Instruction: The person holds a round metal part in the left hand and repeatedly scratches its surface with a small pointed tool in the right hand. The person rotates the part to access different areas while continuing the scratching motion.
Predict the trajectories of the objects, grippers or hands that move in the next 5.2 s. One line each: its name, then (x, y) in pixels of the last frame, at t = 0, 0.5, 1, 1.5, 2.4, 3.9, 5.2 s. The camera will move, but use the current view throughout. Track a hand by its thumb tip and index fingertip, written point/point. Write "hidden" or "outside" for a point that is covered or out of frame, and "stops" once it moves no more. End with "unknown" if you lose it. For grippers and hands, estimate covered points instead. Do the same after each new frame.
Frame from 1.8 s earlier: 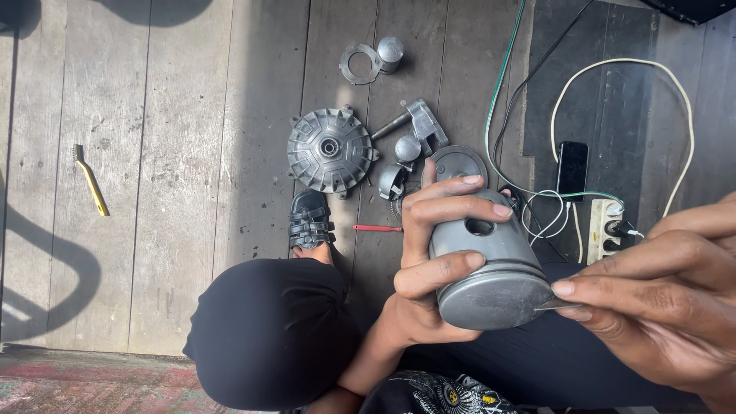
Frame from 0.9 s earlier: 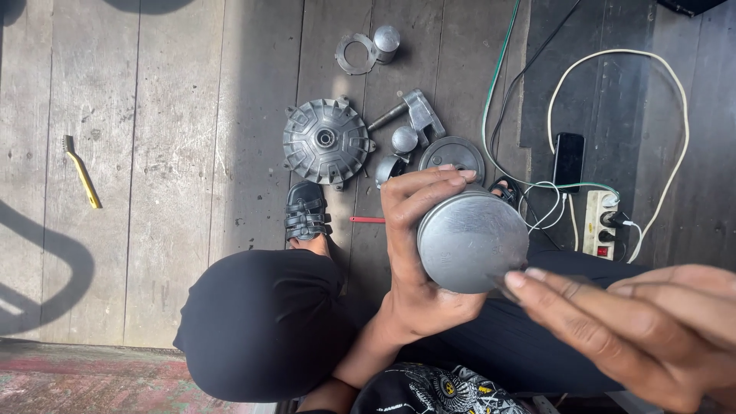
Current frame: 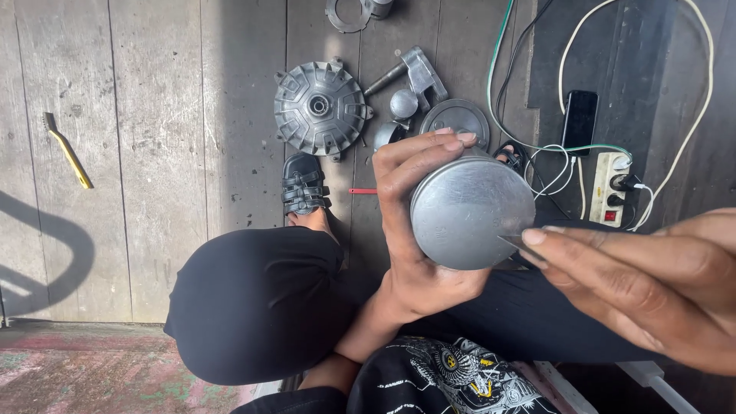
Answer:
round silver metal piston: (473, 210) (470, 200) (472, 202) (464, 203) (458, 199) (475, 197) (477, 195)
small pointed metal blade: (516, 243) (515, 227) (512, 238) (498, 255) (509, 231) (495, 252) (489, 249)
left hand: (500, 232)/(449, 157) (499, 214)/(447, 147) (503, 223)/(448, 150) (498, 216)/(440, 151) (498, 216)/(432, 146) (519, 225)/(459, 139) (492, 225)/(457, 145)
right hand: (543, 265)/(535, 238) (545, 251)/(530, 222) (540, 259)/(530, 232) (535, 272)/(509, 247) (531, 247)/(521, 225) (525, 259)/(508, 242) (514, 260)/(500, 242)

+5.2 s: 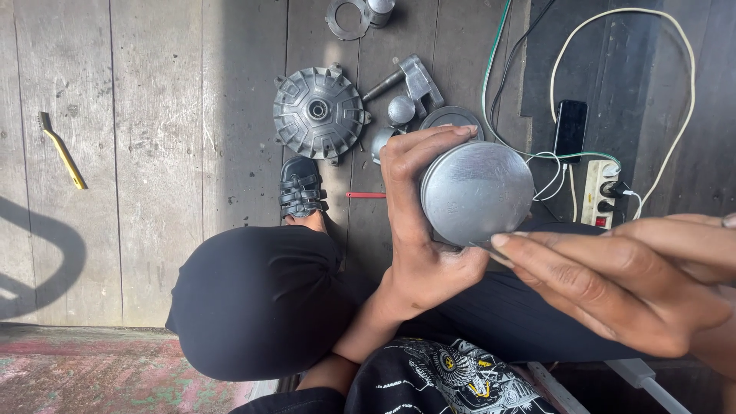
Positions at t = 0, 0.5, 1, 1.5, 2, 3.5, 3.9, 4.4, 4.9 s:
round silver metal piston: (477, 194) (476, 196) (476, 191) (497, 230) (477, 257) (463, 234) (456, 232) stops
small pointed metal blade: (488, 247) (491, 245) (490, 239) (600, 203) (564, 269) (485, 286) (501, 263) (504, 256) (503, 253)
left hand: (491, 223)/(458, 146) (499, 214)/(459, 147) (496, 215)/(458, 143) (554, 285)/(498, 169) (536, 266)/(505, 207) (477, 259)/(472, 191) (489, 249)/(462, 186) (490, 254)/(463, 184) (506, 227)/(455, 182)
right hand: (512, 258)/(498, 240) (517, 256)/(505, 234) (521, 246)/(505, 228) (608, 202)/(599, 194) (581, 269)/(569, 257) (520, 296)/(503, 301) (537, 274)/(522, 279) (537, 274)/(523, 271) (532, 266)/(522, 264)

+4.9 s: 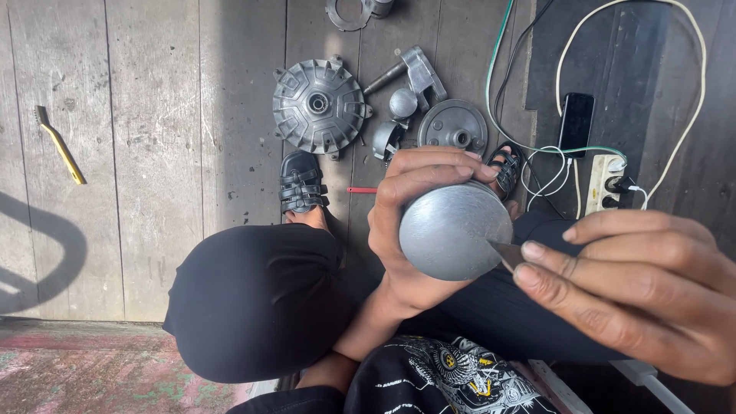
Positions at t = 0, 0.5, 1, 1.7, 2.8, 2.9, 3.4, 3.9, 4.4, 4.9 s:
round silver metal piston: (455, 230) (451, 226) (449, 220) (452, 217) stops
small pointed metal blade: (507, 254) (497, 259) (497, 253) (501, 244) (508, 232) (493, 249) (483, 259) (476, 265) (489, 249) (487, 244)
left hand: (511, 228)/(458, 181) (501, 245)/(452, 179) (499, 236)/(449, 172) (512, 227)/(452, 168) (503, 246)/(457, 164) (506, 212)/(452, 167) (512, 200)/(456, 165) (511, 205)/(457, 165) (510, 204)/(456, 164) (513, 239)/(453, 162)
right hand: (537, 268)/(527, 266) (521, 272)/(516, 273) (526, 274)/(515, 267) (532, 274)/(518, 255) (523, 249)/(527, 238) (520, 277)/(511, 252) (507, 271)/(505, 263) (505, 283)/(497, 275) (519, 266)/(514, 254) (508, 255)/(509, 252)

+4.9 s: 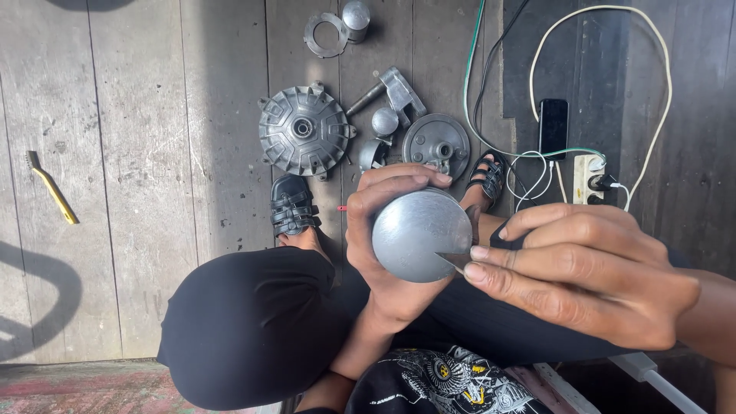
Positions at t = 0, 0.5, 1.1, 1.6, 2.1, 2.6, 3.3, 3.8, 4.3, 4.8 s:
round silver metal piston: (422, 235) (420, 238) (419, 252) (421, 246) (413, 245) (411, 249) (409, 248) (418, 255) (420, 260) (428, 271)
small pointed metal blade: (457, 260) (455, 261) (457, 263) (470, 254) (461, 252) (464, 250) (466, 252) (480, 243) (480, 246) (481, 261)
left hand: (474, 255)/(417, 186) (480, 231)/(415, 192) (481, 254)/(415, 203) (470, 237)/(415, 202) (462, 224)/(404, 197) (459, 228)/(402, 206) (463, 241)/(398, 205) (471, 247)/(409, 212) (469, 258)/(409, 216) (478, 274)/(415, 229)
right hand: (478, 269)/(476, 266) (479, 276)/(480, 261) (466, 275)/(484, 253) (476, 264)/(495, 224) (477, 250)/(485, 231) (482, 245)/(488, 227) (486, 249)/(493, 229) (501, 238)/(507, 222) (502, 239)/(493, 222) (501, 259)/(507, 238)

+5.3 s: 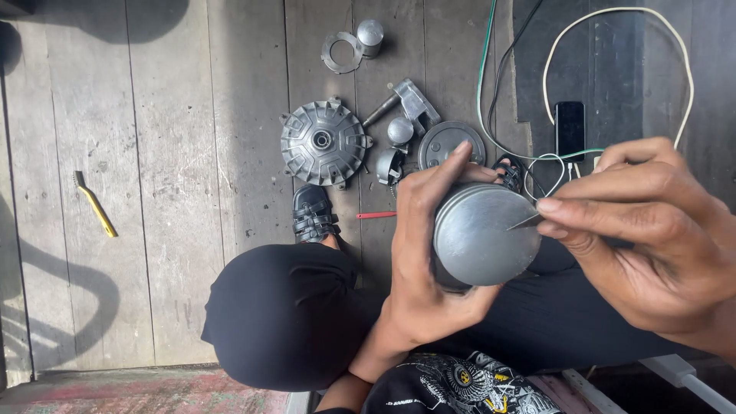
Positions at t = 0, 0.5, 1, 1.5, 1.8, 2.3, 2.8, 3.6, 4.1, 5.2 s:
round silver metal piston: (485, 235) (448, 234) (437, 234) (449, 239) (457, 237) (454, 240) (468, 240) (462, 214) (464, 214) (457, 217)
small pointed metal blade: (528, 222) (492, 226) (490, 247) (506, 257) (515, 265) (514, 258) (520, 247) (489, 233) (497, 219) (492, 239)
left hand: (510, 251)/(460, 154) (493, 239)/(437, 193) (485, 232)/(414, 198) (486, 232)/(428, 215) (498, 241)/(433, 210) (498, 244)/(427, 214) (513, 246)/(453, 199) (501, 215)/(453, 184) (502, 209)/(459, 183) (495, 218)/(445, 184)
right hand: (539, 221)/(554, 211) (505, 205)/(504, 210) (513, 210)/(504, 239) (547, 242)/(510, 243) (544, 259)/(516, 258) (550, 233)/(525, 233) (542, 224)/(544, 231) (514, 201)/(516, 226) (524, 195)/(523, 212) (517, 219)/(517, 230)

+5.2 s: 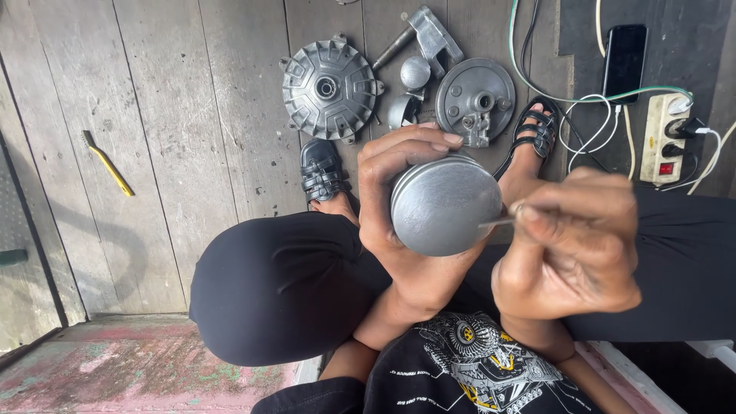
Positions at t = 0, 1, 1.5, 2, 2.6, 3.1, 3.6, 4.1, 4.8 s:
round silver metal piston: (446, 205) (466, 185) (457, 187) (457, 180) (462, 169) (455, 169) (455, 179) (459, 175) (466, 176)
small pointed metal blade: (497, 222) (511, 196) (495, 207) (496, 190) (505, 176) (491, 194) (495, 185) (495, 177) (506, 165)
left hand: (494, 211)/(435, 160) (516, 190)/(454, 136) (503, 189)/(439, 139) (504, 175)/(439, 131) (504, 167)/(446, 122) (502, 171)/(440, 123) (505, 171)/(441, 131) (504, 168)/(447, 126) (515, 171)/(457, 128)
right hand: (531, 197)/(529, 213) (545, 169)/(542, 191) (530, 189)/(525, 205) (531, 172)/(527, 187) (531, 156)/(532, 172) (523, 175)/(517, 189) (528, 174)/(522, 181) (527, 163)/(520, 173) (542, 152)/(530, 162)

